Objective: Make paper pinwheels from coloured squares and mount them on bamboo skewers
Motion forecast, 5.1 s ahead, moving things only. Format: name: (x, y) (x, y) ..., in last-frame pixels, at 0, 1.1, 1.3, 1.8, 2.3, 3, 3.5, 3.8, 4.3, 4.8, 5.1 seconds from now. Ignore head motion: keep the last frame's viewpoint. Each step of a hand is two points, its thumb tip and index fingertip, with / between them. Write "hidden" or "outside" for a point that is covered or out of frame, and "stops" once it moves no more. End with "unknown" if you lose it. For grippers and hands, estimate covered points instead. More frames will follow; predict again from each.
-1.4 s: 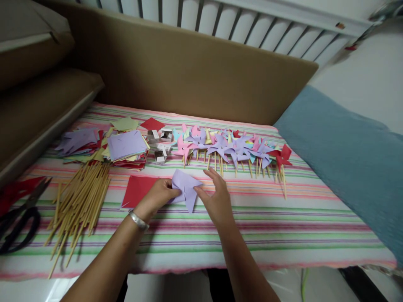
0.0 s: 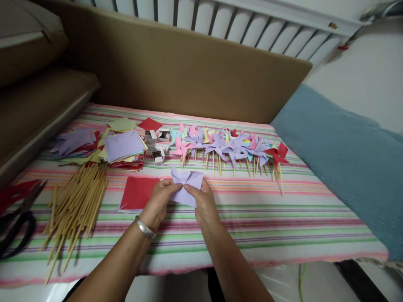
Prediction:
lavender paper pinwheel: (185, 185) (182, 185) (184, 185) (185, 185) (187, 192) (190, 187) (178, 182) (168, 178) (169, 178) (178, 185) (178, 186)
left hand: (185, 184)/(183, 185) (182, 185)/(178, 186) (184, 187)/(180, 188) (185, 187)/(182, 188) (185, 196)/(182, 197) (190, 185)/(189, 180) (179, 180)/(177, 179) (169, 176)/(167, 175) (171, 178)/(168, 178) (180, 188)/(179, 185) (182, 188)/(181, 186)
right hand: (185, 184)/(189, 175) (184, 189)/(184, 191) (186, 188)/(184, 191) (186, 188)/(186, 190) (191, 196)/(190, 175) (193, 186)/(196, 174) (186, 183)/(192, 170) (179, 196)/(177, 183) (183, 191)/(179, 190) (183, 190)/(181, 191) (183, 190)/(182, 192)

